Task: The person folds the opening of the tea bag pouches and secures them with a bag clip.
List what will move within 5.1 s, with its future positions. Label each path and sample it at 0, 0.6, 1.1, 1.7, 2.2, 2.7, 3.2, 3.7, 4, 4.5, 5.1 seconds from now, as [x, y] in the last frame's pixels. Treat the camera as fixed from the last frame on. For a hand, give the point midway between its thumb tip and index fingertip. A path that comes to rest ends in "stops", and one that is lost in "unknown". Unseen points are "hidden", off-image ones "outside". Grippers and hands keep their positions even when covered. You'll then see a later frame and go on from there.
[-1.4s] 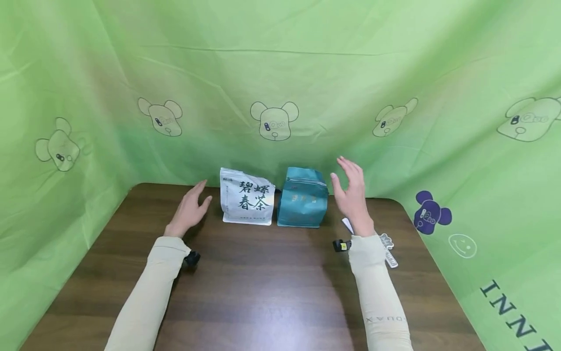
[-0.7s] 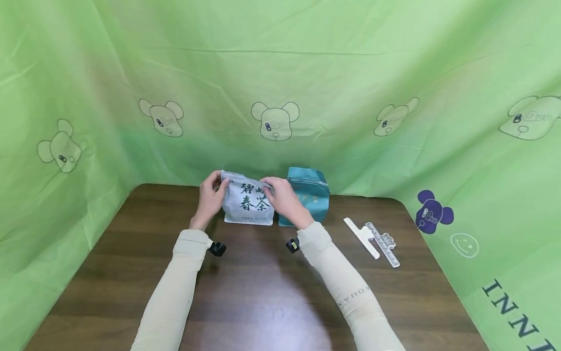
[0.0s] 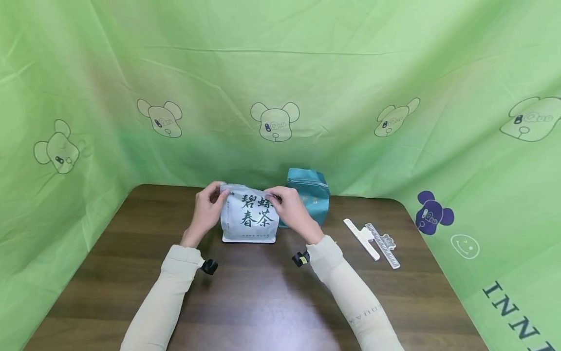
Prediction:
left hand: [243, 189] [245, 191] [280, 198] [287, 202] [287, 204] [283, 202] [268, 199] [266, 197] [266, 197] [269, 197] [270, 200]
right hand: [278, 195] [285, 206] [289, 206] [288, 209] [287, 207] [288, 206] [289, 205] [288, 207] [288, 208] [286, 212] [284, 214]

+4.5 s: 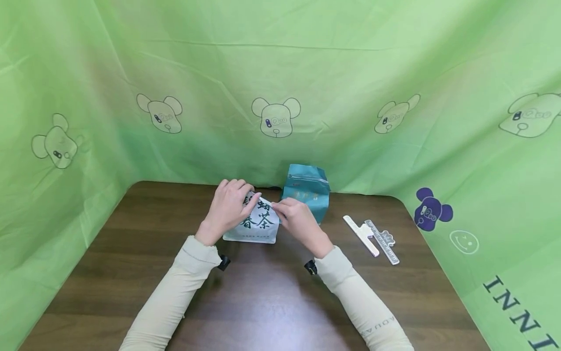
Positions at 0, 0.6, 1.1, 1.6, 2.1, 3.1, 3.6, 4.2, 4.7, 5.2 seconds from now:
right hand: [287, 208] [284, 211] [281, 212] [277, 202] [275, 203] [272, 199] [271, 199] [274, 198] stops

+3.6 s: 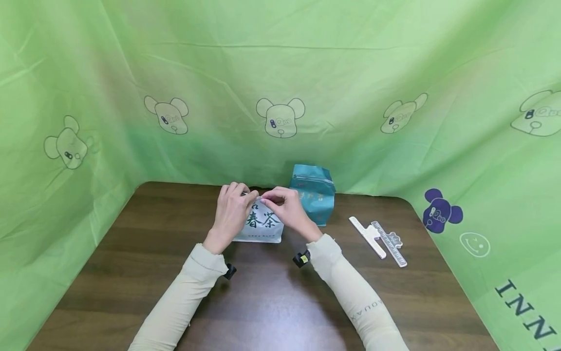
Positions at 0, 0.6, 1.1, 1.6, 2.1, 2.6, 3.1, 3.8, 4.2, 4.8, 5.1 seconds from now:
right hand: [276, 199] [279, 198] [281, 200] [282, 201] [284, 200] [285, 202] [286, 202] [290, 205] [291, 205] [291, 206] [283, 204]

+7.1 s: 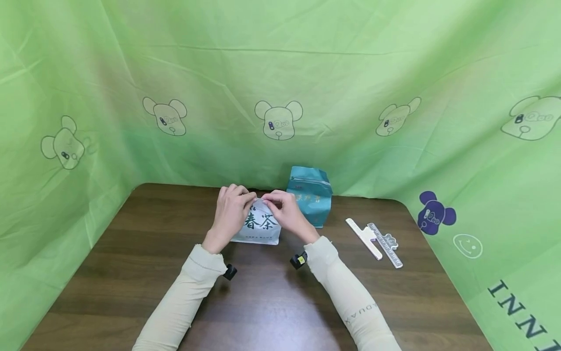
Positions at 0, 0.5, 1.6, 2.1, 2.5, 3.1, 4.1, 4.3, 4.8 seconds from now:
right hand: [275, 201] [280, 204] [285, 206] [289, 208] [289, 209] [295, 209] [379, 221] [381, 229] [381, 235]

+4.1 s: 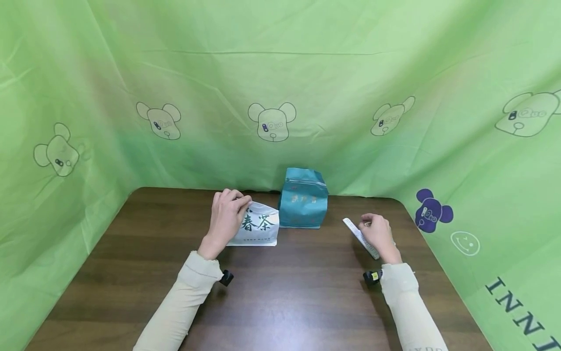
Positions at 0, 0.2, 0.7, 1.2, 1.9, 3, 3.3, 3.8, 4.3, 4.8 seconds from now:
pale purple bag clip: [361, 238] [361, 238] [361, 238] [361, 239] [356, 240] [296, 220] [291, 217] [289, 212] [289, 214] [282, 213]
right hand: [376, 220] [378, 229] [378, 234] [378, 234] [368, 234] [313, 219] [307, 215] [308, 211] [306, 213] [299, 211]

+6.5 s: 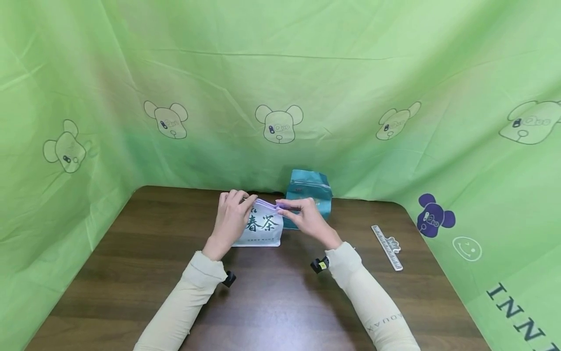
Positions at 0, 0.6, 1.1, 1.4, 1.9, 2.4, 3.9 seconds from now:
pale purple bag clip: [276, 209] [276, 208] [274, 207] [272, 206] [269, 204] [266, 203] [261, 199]
left hand: [271, 200] [270, 201] [269, 199] [267, 196] [265, 193] [263, 194] [257, 193]
right hand: [291, 207] [291, 207] [288, 205] [288, 204] [285, 203] [281, 201] [277, 198]

